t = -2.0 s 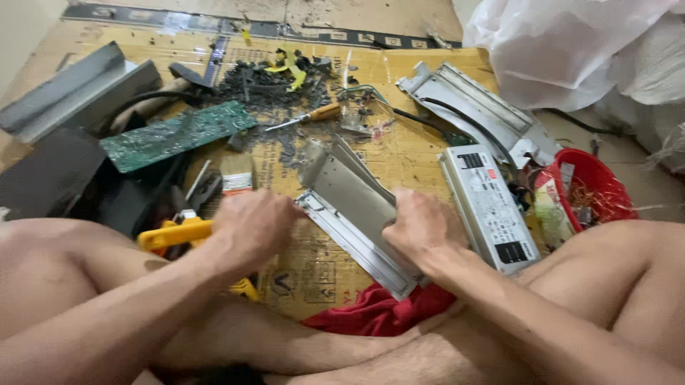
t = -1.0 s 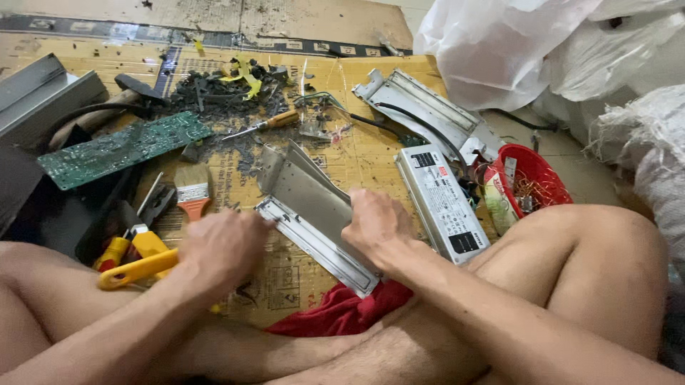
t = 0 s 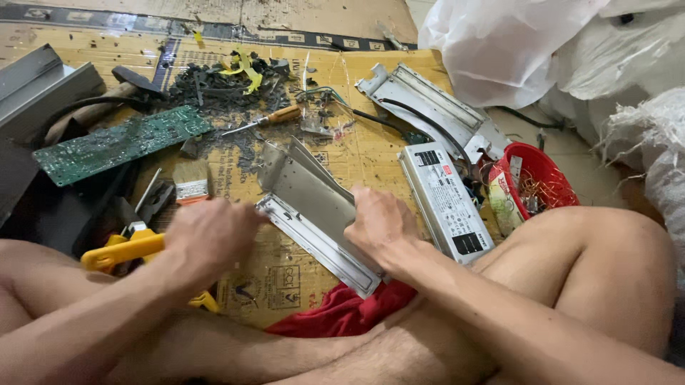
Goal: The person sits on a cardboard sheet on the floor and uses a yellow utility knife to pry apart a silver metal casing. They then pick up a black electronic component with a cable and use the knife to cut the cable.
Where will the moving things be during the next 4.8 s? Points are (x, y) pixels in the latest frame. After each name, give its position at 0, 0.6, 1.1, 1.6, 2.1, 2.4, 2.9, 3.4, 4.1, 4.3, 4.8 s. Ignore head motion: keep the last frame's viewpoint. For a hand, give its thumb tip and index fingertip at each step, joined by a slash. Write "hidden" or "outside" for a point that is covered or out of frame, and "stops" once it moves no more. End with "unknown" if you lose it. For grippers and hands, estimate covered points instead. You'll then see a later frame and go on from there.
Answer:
yellow-handled knife with long blade: (162, 244) (164, 248) (166, 251) (142, 235) (137, 238) (137, 239) (137, 239) (140, 239) (140, 239) (136, 237) (283, 243)
left hand: (250, 230)/(239, 242) (250, 239)/(239, 245) (260, 231)/(245, 243) (226, 215)/(220, 232) (236, 204)/(220, 222) (239, 200)/(219, 221) (236, 200)/(217, 220) (241, 200)/(220, 218) (240, 203)/(217, 226) (246, 212)/(224, 229) (285, 178)/(282, 186)
right hand: (356, 223)/(355, 222) (356, 224)/(356, 222) (354, 224)/(354, 221) (354, 224)/(354, 222) (350, 227)/(351, 224) (351, 225)/(353, 222) (353, 225)/(352, 217) (355, 223)/(352, 217) (354, 228)/(358, 221) (329, 234)/(350, 227) (321, 219)/(340, 212)

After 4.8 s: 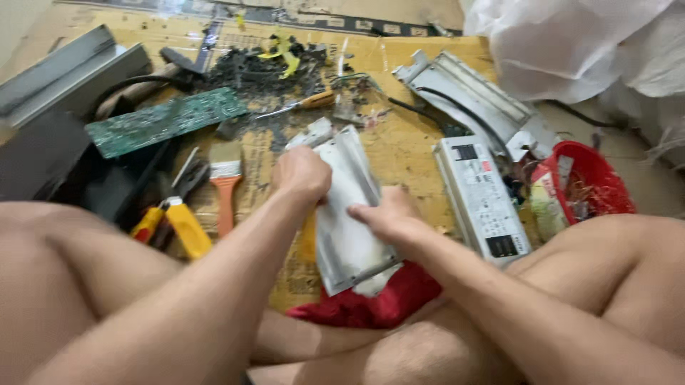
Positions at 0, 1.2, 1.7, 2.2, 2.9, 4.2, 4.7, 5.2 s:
silver metal casing: (351, 209) (333, 199) (328, 202) stops
yellow-handled knife with long blade: (309, 230) (275, 198) (270, 210) (269, 230) (272, 247) (232, 147) (246, 144) (233, 126)
left hand: (316, 165)/(313, 173) (295, 171)/(298, 179) (290, 198)/(284, 189) (314, 174)/(315, 182) (302, 170)/(297, 180) (299, 147)/(296, 159) (308, 144)/(301, 155) (313, 137)/(302, 152)
right hand: (349, 209)/(368, 203) (345, 208)/(357, 210) (340, 210)/(355, 213) (340, 214)/(356, 215) (339, 216)/(357, 215) (342, 216)/(358, 214) stops

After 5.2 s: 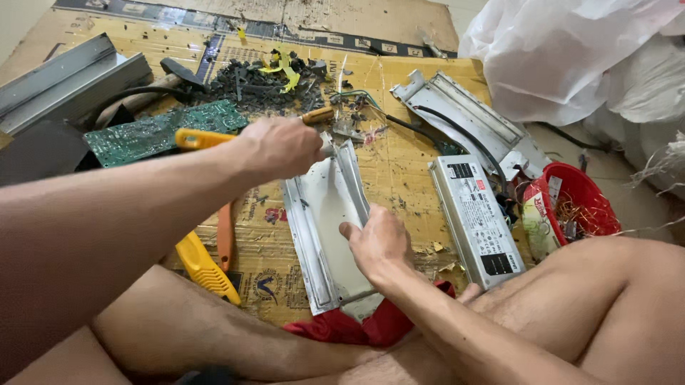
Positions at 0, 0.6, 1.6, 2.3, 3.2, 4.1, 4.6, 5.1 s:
yellow-handled knife with long blade: (236, 142) (289, 133) hidden (229, 299) (222, 232) (199, 228) (280, 261) (299, 271)
left hand: (315, 155)/(303, 169) (329, 162)/(323, 172) (292, 175)/(290, 187) (269, 227)/(261, 238) (283, 224)/(275, 231) (268, 212)/(260, 223) (284, 216)/(283, 225) (305, 216)/(307, 225)
right hand: (340, 231)/(358, 227) (342, 230)/(361, 227) (334, 232)/(353, 225) (335, 228)/(344, 223) (358, 231)/(372, 225) (361, 226)/(370, 221) (363, 224)/(373, 221) (362, 226)/(374, 226)

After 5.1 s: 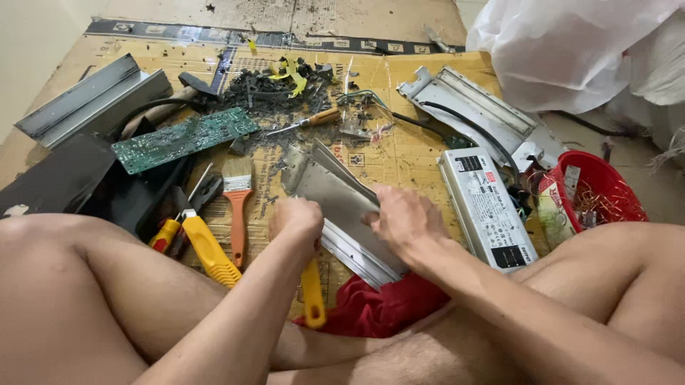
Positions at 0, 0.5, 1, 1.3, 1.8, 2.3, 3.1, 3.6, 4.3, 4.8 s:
silver metal casing: (340, 212) (340, 211) (343, 211) (344, 209) (344, 210) (345, 211) (352, 211) (355, 211) (353, 211) (359, 208)
yellow-handled knife with long blade: (309, 267) (315, 263) (322, 255) (331, 249) (333, 255) (325, 244) (339, 241) (338, 282) (337, 175) (347, 183)
left hand: (314, 214)/(316, 223) (313, 213)/(310, 223) (323, 222)/(318, 225) (331, 233)/(323, 226) (334, 233)/(325, 221) (326, 208)/(318, 209) (318, 170)/(328, 197) (333, 182)/(337, 200) (341, 184)/(338, 207) (346, 196)/(348, 216)

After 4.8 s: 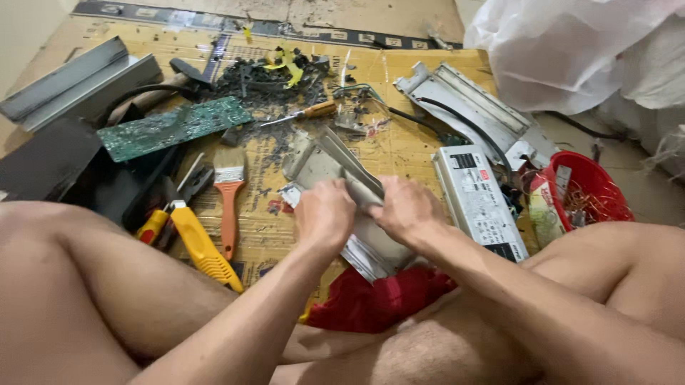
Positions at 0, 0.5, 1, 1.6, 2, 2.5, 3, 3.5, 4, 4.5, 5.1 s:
silver metal casing: (353, 203) (357, 202) (350, 204) (357, 218) (347, 221) (342, 217) (331, 200) (332, 197) (333, 199) (333, 199) (364, 204)
yellow-handled knife with long blade: (342, 178) (343, 255) (299, 275) (273, 157) (183, 174) (174, 176) (156, 204) (194, 179) (203, 171) (182, 180) (117, 207)
left hand: (342, 190)/(343, 210) (350, 176)/(356, 198) (329, 182)/(332, 197) (282, 182)/(286, 194) (246, 169)/(253, 176) (253, 178)/(241, 191) (237, 213)/(229, 219) (248, 199)/(243, 207) (250, 202)/(244, 211) (246, 211)/(233, 215) (214, 211)/(212, 218)
right hand: (375, 215)/(379, 212) (371, 210)/(377, 207) (372, 206)/(382, 203) (366, 217)/(384, 216) (358, 221)/(386, 218) (352, 218)/(382, 214) (359, 201)/(377, 195) (347, 197)/(373, 197) (361, 205)/(378, 193) (360, 199)/(378, 186) (373, 199)/(398, 195)

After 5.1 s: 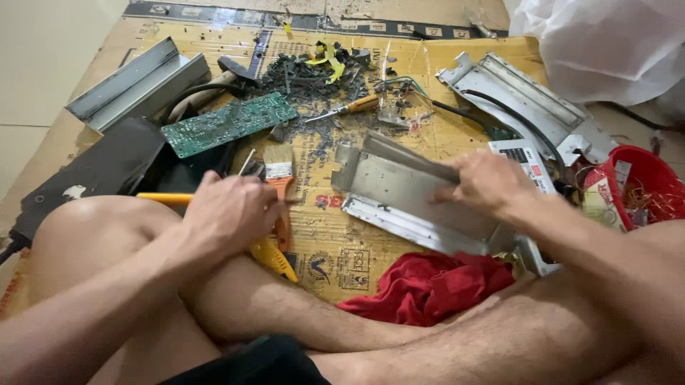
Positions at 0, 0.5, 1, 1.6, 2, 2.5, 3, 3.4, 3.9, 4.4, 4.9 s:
silver metal casing: (415, 199) (409, 205) (395, 199) (393, 210) (391, 211) (392, 215) (394, 213) (387, 214) (392, 214) stops
yellow-handled knife with long blade: (190, 200) (193, 196) (250, 183) stops
wooden-handled screwdriver: (342, 110) (342, 110) (358, 106) (298, 219) (309, 238) (320, 232) (326, 230) (325, 231) (330, 228) (332, 220) (330, 229)
left hand: (278, 205)/(274, 211) (284, 179)/(276, 198) (365, 114)/(359, 110) (309, 224)/(297, 219) (314, 243)/(317, 257) (314, 241)/(321, 253) (317, 245)/(321, 251) (311, 261)/(315, 263) (323, 251)/(321, 252) (327, 228)/(333, 230) (328, 252)/(334, 247)
right hand: (427, 194)/(451, 190) (423, 211)/(446, 213) (425, 213)/(447, 213) (415, 224)/(444, 223) (415, 225)/(447, 223) (416, 220)/(442, 216) (416, 224)/(445, 219) (404, 222)/(451, 228) (409, 226)/(439, 218) (411, 220)/(435, 216) (408, 224)/(446, 216)

